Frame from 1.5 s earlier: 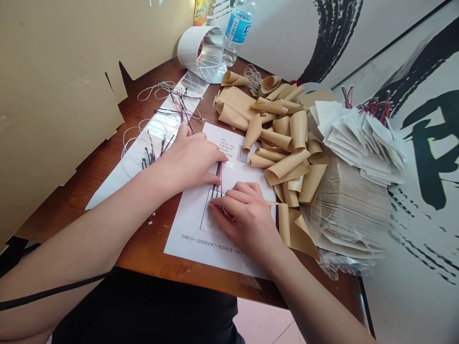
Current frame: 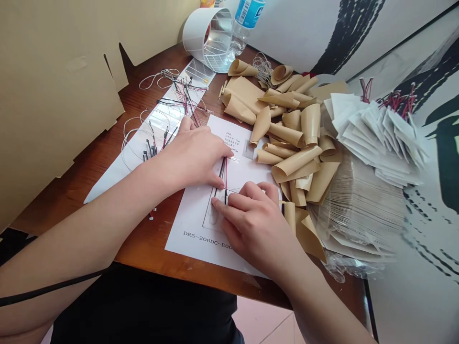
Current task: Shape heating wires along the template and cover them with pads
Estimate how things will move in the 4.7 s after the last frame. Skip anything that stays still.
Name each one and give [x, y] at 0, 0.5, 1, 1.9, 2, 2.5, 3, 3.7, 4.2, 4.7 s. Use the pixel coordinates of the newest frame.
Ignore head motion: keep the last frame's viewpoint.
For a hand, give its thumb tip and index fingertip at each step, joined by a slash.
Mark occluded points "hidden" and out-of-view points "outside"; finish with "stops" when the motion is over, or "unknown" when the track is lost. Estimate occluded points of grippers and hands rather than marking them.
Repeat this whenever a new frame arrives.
left hand: [222, 184]/[226, 160] [224, 183]/[223, 166] [218, 158]/[228, 160] [225, 171]/[227, 158] [225, 173]/[228, 158] [224, 183]/[227, 160] [223, 191]/[223, 167] stops
right hand: [225, 208]/[216, 211] [232, 203]/[225, 193] [232, 202]/[222, 209] [226, 204]/[217, 212] [227, 205]/[217, 212] [224, 205]/[218, 214] [224, 212]/[216, 222] [227, 213]/[222, 230] [224, 214]/[219, 230] [226, 215]/[218, 229]

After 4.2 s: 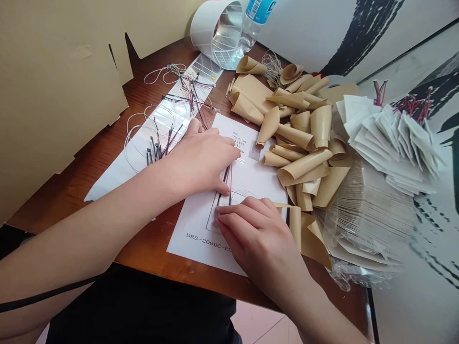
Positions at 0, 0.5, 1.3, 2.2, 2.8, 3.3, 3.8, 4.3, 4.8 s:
left hand: [230, 188]/[229, 167] [230, 190]/[228, 168] [227, 192]/[230, 168] [226, 199]/[232, 169] [223, 205]/[232, 169] [224, 204]/[230, 168] [230, 185]/[241, 159] [226, 172]/[228, 179] [228, 171]/[228, 179]
right hand: [229, 216]/[224, 233] [231, 217]/[222, 231] [227, 220]/[219, 227] [229, 223]/[221, 229] [245, 216]/[245, 220] [256, 195]/[249, 187] [263, 192]/[249, 186] [266, 187]/[255, 187] [246, 204]/[240, 213]

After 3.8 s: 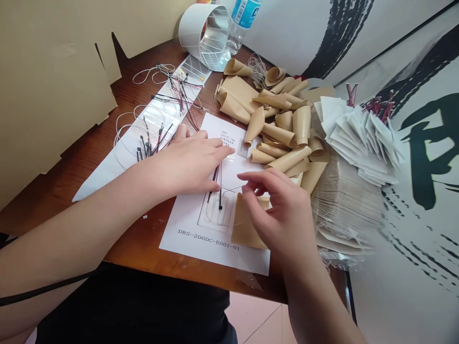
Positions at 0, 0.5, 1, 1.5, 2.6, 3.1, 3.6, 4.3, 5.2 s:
left hand: [219, 182]/[230, 157] [216, 170]/[218, 176] [218, 169]/[218, 177] [209, 157]/[218, 164] [224, 162]/[222, 160] [223, 172]/[222, 159] [221, 177]/[221, 161] stops
right hand: [250, 187]/[237, 181] [252, 181]/[242, 182] [235, 199]/[229, 207] [223, 199]/[224, 211] [230, 204]/[221, 213] [226, 207]/[218, 215] [229, 207]/[216, 217] [223, 206]/[215, 217] [226, 200]/[216, 200]

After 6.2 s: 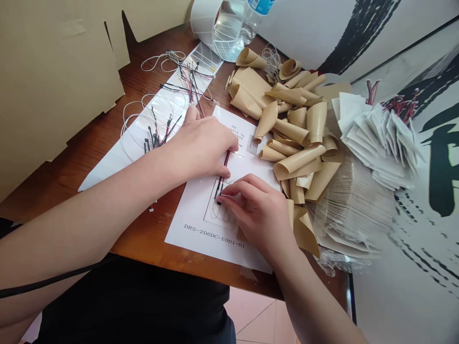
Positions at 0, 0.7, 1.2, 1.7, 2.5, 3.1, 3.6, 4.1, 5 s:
left hand: [228, 171]/[231, 154] [227, 169]/[231, 153] [228, 168]/[230, 154] [227, 169]/[231, 154] [228, 172]/[231, 154] [228, 170]/[230, 154] [226, 197]/[230, 160] [223, 198]/[228, 162] [228, 182]/[234, 153]
right hand: [224, 195]/[224, 199] [233, 204]/[219, 210] [226, 204]/[218, 208] [230, 200]/[218, 207] [226, 202]/[218, 207] [241, 187]/[236, 187] [241, 181]/[234, 182] [238, 182]/[235, 187] [239, 185]/[228, 181]

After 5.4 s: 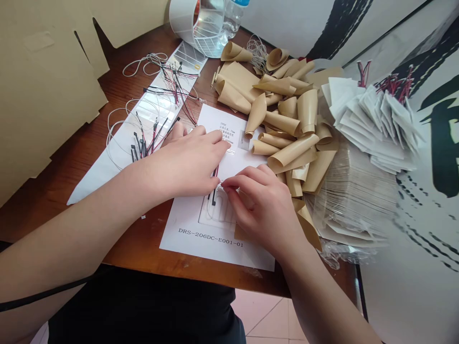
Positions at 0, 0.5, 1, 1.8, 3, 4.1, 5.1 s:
left hand: [219, 175]/[225, 153] [224, 175]/[225, 152] [223, 178]/[226, 153] [223, 181]/[225, 153] [224, 178]/[226, 151] [225, 182]/[226, 152] [230, 183]/[227, 152]
right hand: [230, 185]/[222, 190] [231, 194]/[221, 199] [233, 194]/[224, 199] [235, 194]/[225, 198] [237, 195]/[227, 202] [247, 194]/[229, 202] [250, 193]/[234, 200]

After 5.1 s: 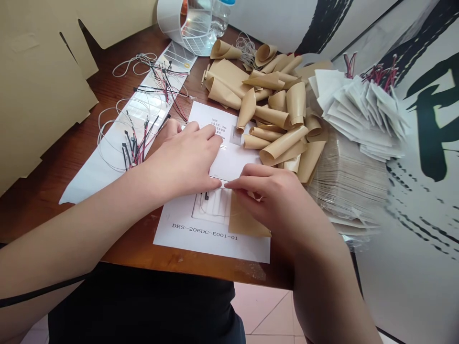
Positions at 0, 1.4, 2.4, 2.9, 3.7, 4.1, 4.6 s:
right hand: [241, 186]/[226, 194] [240, 191]/[235, 191] [244, 204]/[231, 203] [230, 212]/[222, 214] [229, 222]/[226, 228] [247, 207]/[232, 213] [235, 216]/[225, 223]

